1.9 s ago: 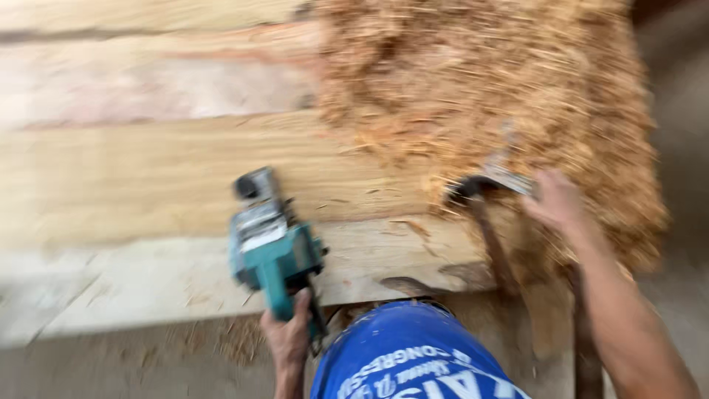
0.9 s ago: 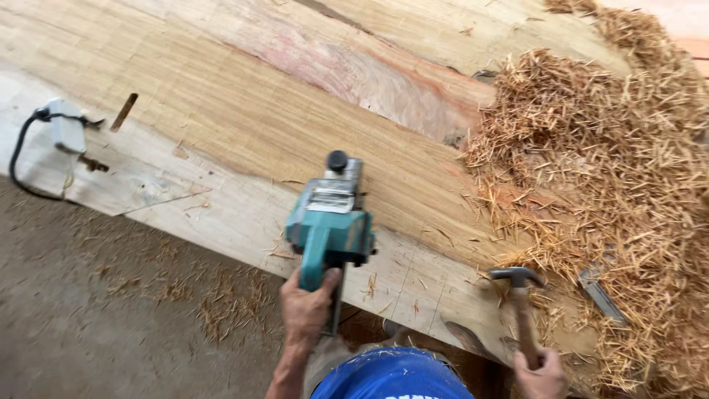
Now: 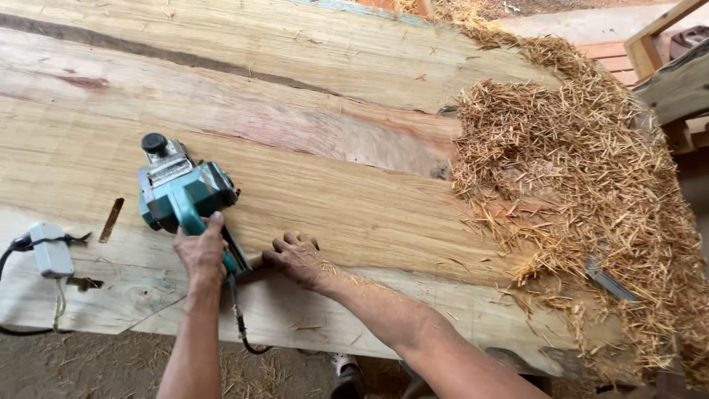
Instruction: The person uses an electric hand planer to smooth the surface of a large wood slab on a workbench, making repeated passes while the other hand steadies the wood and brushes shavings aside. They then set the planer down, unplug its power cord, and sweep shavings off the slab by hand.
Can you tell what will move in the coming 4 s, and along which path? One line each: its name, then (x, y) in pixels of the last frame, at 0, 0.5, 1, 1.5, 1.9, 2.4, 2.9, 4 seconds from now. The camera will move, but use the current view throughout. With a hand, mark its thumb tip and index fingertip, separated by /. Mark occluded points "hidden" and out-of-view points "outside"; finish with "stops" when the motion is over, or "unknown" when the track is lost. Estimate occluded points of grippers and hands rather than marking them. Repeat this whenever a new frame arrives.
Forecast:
teal electric hand planer: (184, 197) (193, 192) (242, 257) hidden hidden hidden hidden hidden
claw hammer with wooden handle: (255, 266) (260, 259) (269, 262) stops
metal try square: (595, 268) (595, 268) (595, 268) (589, 263) (570, 283) (484, 263) (519, 235) hidden
left hand: (218, 204)/(207, 213) (232, 193)/(203, 201) (252, 226)/(233, 228) (502, 308)/(503, 290) (537, 321)/(543, 311) (453, 256)/(457, 255) (520, 234)/(520, 232) (426, 76)/(417, 79)
right hand: (274, 262)/(258, 250) (277, 255)/(272, 240) (527, 269)/(534, 256) (587, 300)/(592, 292) (586, 331)/(572, 321) (605, 318)/(603, 311) (490, 303)/(499, 300) (499, 303)/(508, 286)

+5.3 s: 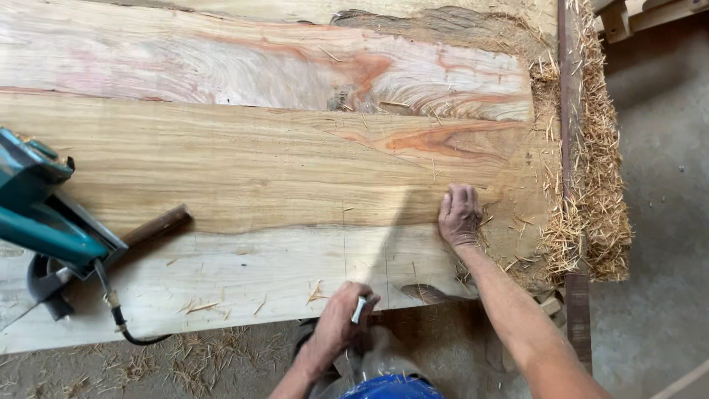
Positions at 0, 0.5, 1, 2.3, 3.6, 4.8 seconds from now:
teal electric hand planer: (28, 188) (28, 188) (28, 188) (193, 179) outside outside
metal try square: (360, 308) (364, 225) (371, 216) (480, 197) stops
left hand: (367, 305)/(366, 296) (405, 288)/(402, 255) (317, 372)/(312, 364) (236, 215)/(213, 217) (403, 29)/(389, 24) outside
right hand: (448, 194)/(452, 187) (447, 202)/(446, 200) (401, 264)/(408, 242) (505, 182)/(510, 169) (457, 91)/(479, 75) (457, 88)/(478, 74)

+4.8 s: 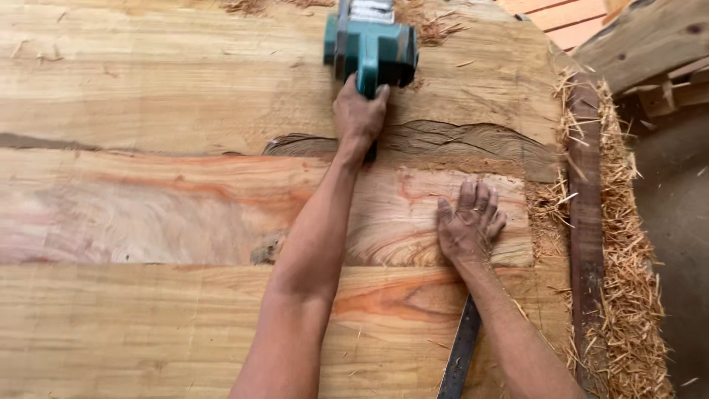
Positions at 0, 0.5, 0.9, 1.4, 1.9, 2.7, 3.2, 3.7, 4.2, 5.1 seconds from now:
teal electric hand planer: (369, 44) (282, 154) (285, 62) (277, 102) (301, 151) (337, 156) (361, 101) (383, 48) (268, 186) (279, 116)
left hand: (383, 90)/(366, 82) (300, 205)/(288, 201) (307, 119)/(298, 110) (297, 151)/(285, 145) (322, 204)/(310, 195) (361, 211)/(346, 208) (390, 156)/(372, 149) (406, 96)/(386, 86) (286, 238)/(275, 240) (298, 172)/(288, 163)
right hand: (439, 202)/(467, 181) (439, 201)/(470, 180) (443, 201)/(470, 181) (441, 203)/(470, 181) (440, 202)/(469, 181) (439, 203)/(471, 181) (456, 178)/(480, 162) (456, 178)/(480, 163) (454, 178)/(479, 162) (450, 182)/(480, 165)

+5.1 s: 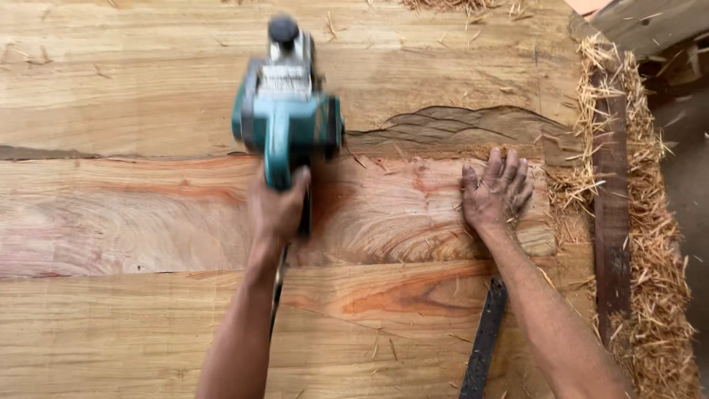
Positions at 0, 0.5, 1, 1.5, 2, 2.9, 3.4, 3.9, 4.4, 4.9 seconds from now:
teal electric hand planer: (284, 111) (323, 127) (355, 35) (390, 148) (374, 173) (280, 129) (309, 304) (309, 146) (340, 246) (272, 321)
left hand: (307, 169)/(295, 159) (349, 193)/(336, 177) (377, 81)/(365, 70) (409, 201)/(393, 189) (386, 232)/(370, 218) (311, 191)/(297, 184) (332, 373)/(321, 371) (339, 213)/(325, 203) (364, 305)/(347, 292) (289, 390)/(277, 378)

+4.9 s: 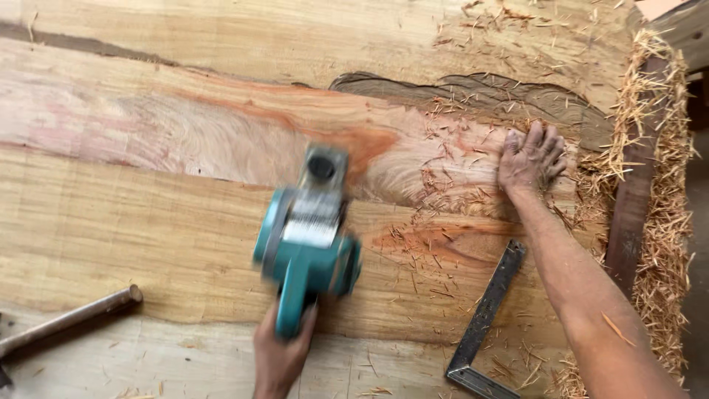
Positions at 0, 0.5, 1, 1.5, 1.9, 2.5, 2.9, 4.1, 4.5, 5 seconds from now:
teal electric hand planer: (307, 246) (314, 131) (319, 195) (341, 137) (341, 138) (275, 329) (295, 183) (265, 239) (283, 82) (257, 128)
left hand: (315, 306)/(304, 296) (330, 188)/(321, 183) (334, 257)/(323, 247) (354, 198)/(344, 190) (350, 201)/(336, 192) (283, 395)/(270, 384) (309, 245)/(296, 247) (272, 304)/(262, 307) (299, 142)/(289, 141) (270, 193)/(259, 178)
right hand: (509, 135)/(533, 123) (509, 136)/(537, 123) (509, 135)/(535, 123) (506, 135)/(537, 124) (508, 131)/(534, 121) (465, 138)/(489, 124) (440, 146)/(467, 127) (448, 152)/(474, 128) (448, 155)/(475, 136) (446, 150)/(470, 135)

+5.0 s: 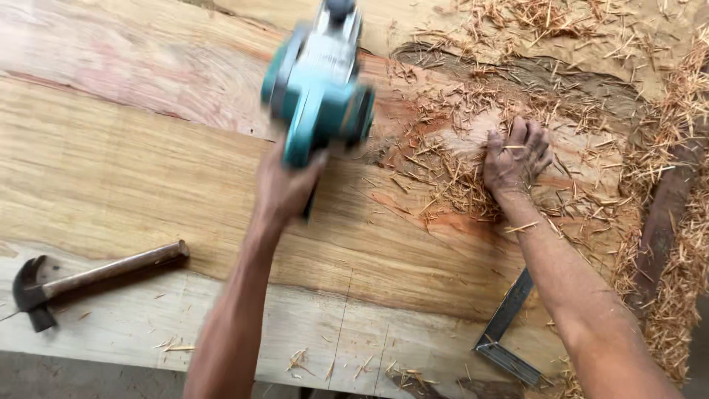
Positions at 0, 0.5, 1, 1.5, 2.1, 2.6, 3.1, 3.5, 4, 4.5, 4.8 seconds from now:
teal electric hand planer: (317, 91) (281, 217) (332, 3) (308, 179) (304, 289) (166, 156) (126, 155) (117, 168) (110, 173) stops
left hand: (323, 160)/(312, 144) (292, 279)/(280, 276) (346, 39)/(337, 30) (325, 246)/(312, 235) (324, 350)/(308, 333) (186, 205)/(172, 198) (143, 209)/(129, 198) (150, 247)/(102, 243) outside outside outside
right hand: (490, 133)/(517, 120) (491, 132)/(521, 115) (494, 137)/(522, 121) (487, 131)/(518, 114) (445, 227)/(458, 210) (395, 242)/(411, 221) (378, 233)/(383, 218) (403, 238)/(420, 219) (396, 236)/(410, 220) (141, 358)/(131, 343) outside

